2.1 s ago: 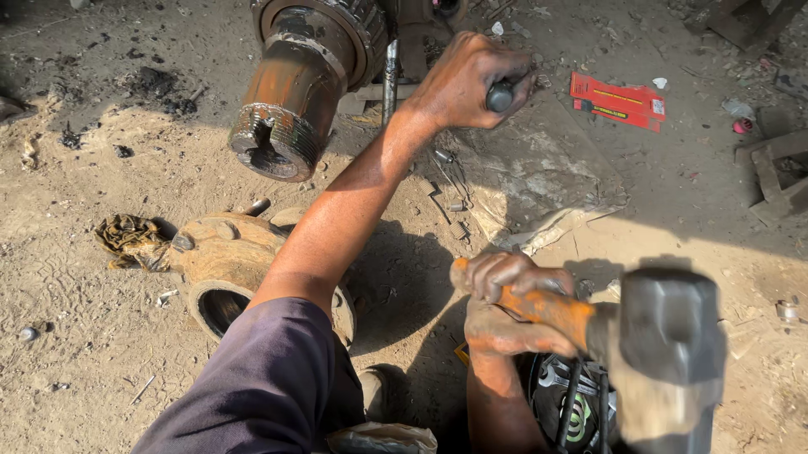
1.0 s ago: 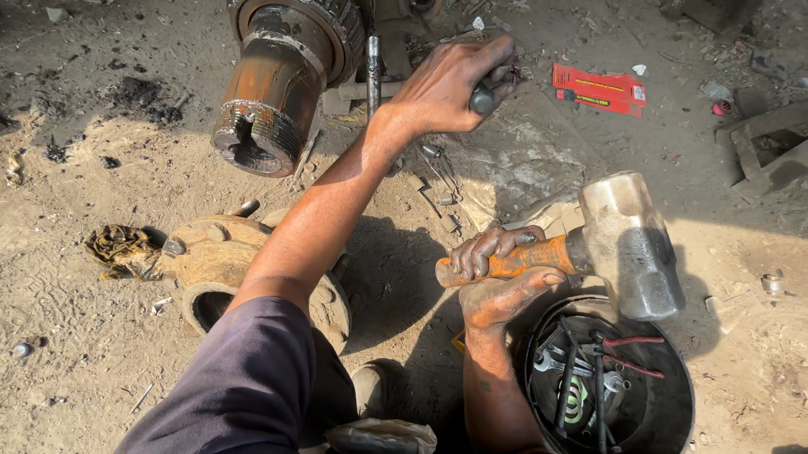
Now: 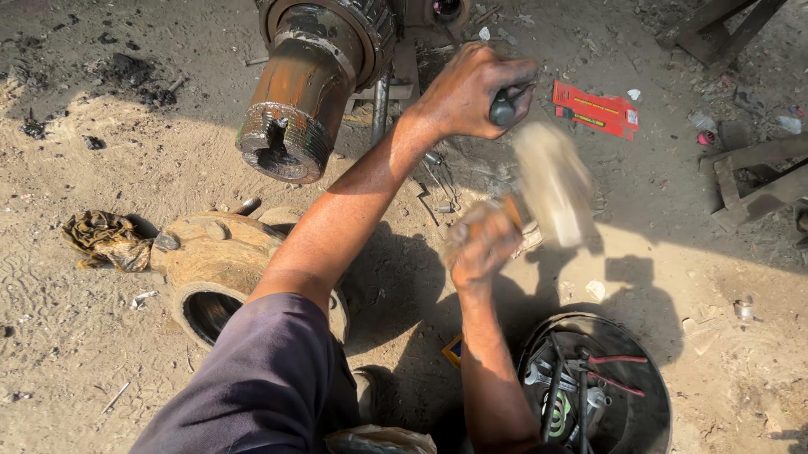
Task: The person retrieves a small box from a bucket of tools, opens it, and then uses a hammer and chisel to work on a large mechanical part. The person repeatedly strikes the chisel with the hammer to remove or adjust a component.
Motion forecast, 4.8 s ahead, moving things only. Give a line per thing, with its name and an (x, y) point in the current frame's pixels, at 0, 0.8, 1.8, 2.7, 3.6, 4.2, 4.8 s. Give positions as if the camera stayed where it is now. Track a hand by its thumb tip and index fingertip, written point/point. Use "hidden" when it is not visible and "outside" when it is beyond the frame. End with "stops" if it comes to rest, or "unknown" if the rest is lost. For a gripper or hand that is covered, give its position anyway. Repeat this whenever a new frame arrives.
sledgehammer with orange wooden handle: (524, 206) (631, 345) (585, 337) (514, 247) (388, 221) (591, 220) (608, 225)
green-handled screwdriver (chisel): (496, 102) (487, 106) (469, 106) (439, 110) (436, 103) (425, 79) (436, 70)
left hand: (516, 98)/(506, 92) (510, 111)/(499, 103) (487, 105)/(491, 98) (460, 106)/(453, 103) (463, 95)/(459, 94) (407, 74)/(430, 97) (452, 97)/(442, 105)
right hand: (516, 220)/(476, 217) (576, 340)/(537, 274) (543, 330)/(519, 274) (494, 265)/(467, 233) (387, 242)/(412, 234) (594, 245)/(530, 231) (608, 250)/(541, 236)

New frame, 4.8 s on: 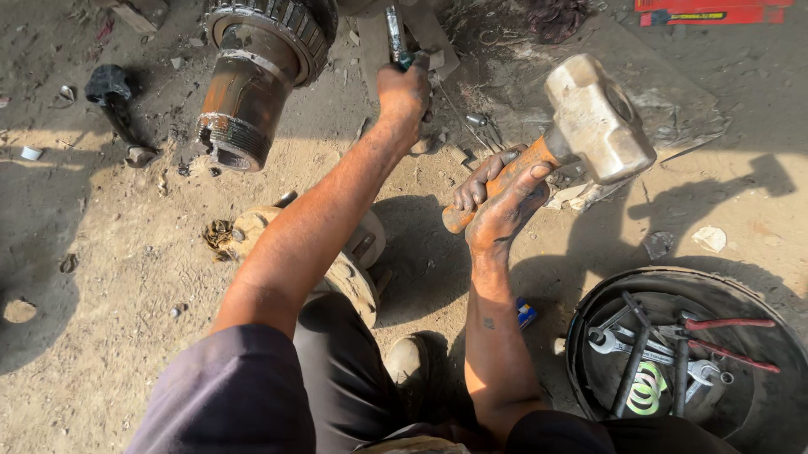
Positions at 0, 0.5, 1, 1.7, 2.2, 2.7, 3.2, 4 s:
sledgehammer with orange wooden handle: (555, 145) (550, 146) (531, 147) (539, 142) (559, 122) (569, 132) (575, 134) (564, 132)
green-handled screwdriver (chisel): (398, 45) (390, 41) (394, 49) (391, 45) (375, 61) (423, 27) (494, 23) (407, 56)
left hand: (422, 65)/(417, 75) (408, 55)/(417, 69) (425, 61)/(421, 73) (414, 49)/(406, 62) (376, 39)/(387, 39) outside outside (413, 37)/(422, 50)
right hand: (546, 173)/(494, 177) (545, 178)/(494, 174) (526, 175)/(476, 183) (533, 175)/(487, 174) (552, 156)/(495, 166) (567, 164)/(501, 171) (577, 167)/(513, 171) (562, 167)/(503, 174)

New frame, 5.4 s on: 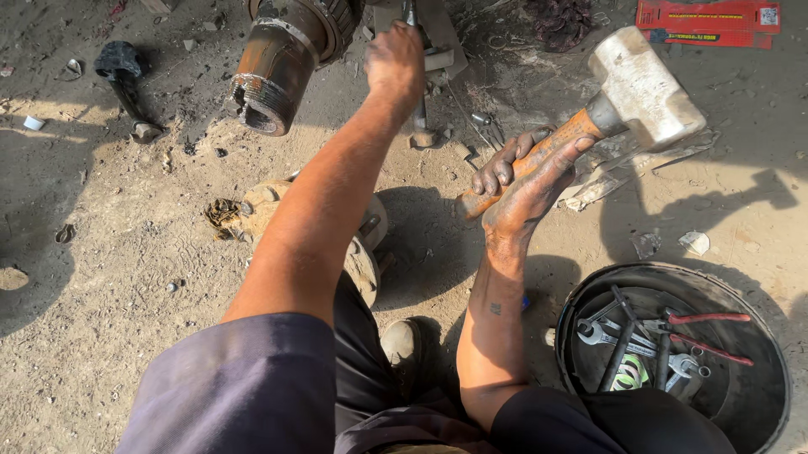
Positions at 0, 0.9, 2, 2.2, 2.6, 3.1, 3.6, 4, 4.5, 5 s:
sledgehammer with orange wooden handle: (596, 119) (567, 128) (595, 124) (598, 124) (595, 127) (578, 133) (575, 135) (573, 138) (570, 135) (567, 131)
green-handled screwdriver (chisel): (410, 28) (419, 73) (420, 44) (435, 30) (439, 27) (443, 32) (446, 43) (461, 53) (469, 69) (468, 57)
left hand: (393, 59)/(386, 45) (423, 90)/(417, 91) (432, 49)/(432, 57) (442, 29)/(449, 42) (440, 23)/(446, 34) (452, 31)/(465, 43) (452, 35)/(462, 50) (466, 39)/(474, 56) (462, 41)/(468, 48) (469, 36)/(479, 51)
right hand: (588, 152)/(524, 155) (567, 156)/(512, 165) (593, 158)/(528, 164) (595, 161)/(529, 164) (595, 162)/(529, 166) (578, 162)/(521, 171) (570, 169)/(516, 175) (573, 170)/(516, 173) (572, 162)/(517, 170) (566, 160)/(512, 171)

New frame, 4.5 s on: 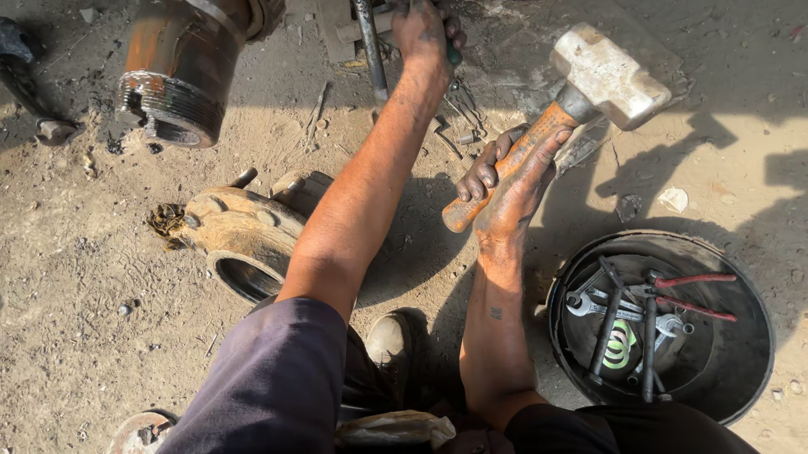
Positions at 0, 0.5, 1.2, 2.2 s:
green-handled screwdriver (chisel): (436, 28) (432, 12) (407, 3) (405, 17)
left hand: outside/(431, 1) outside/(445, 3) outside/(423, 6) (414, 19)/(418, 21)

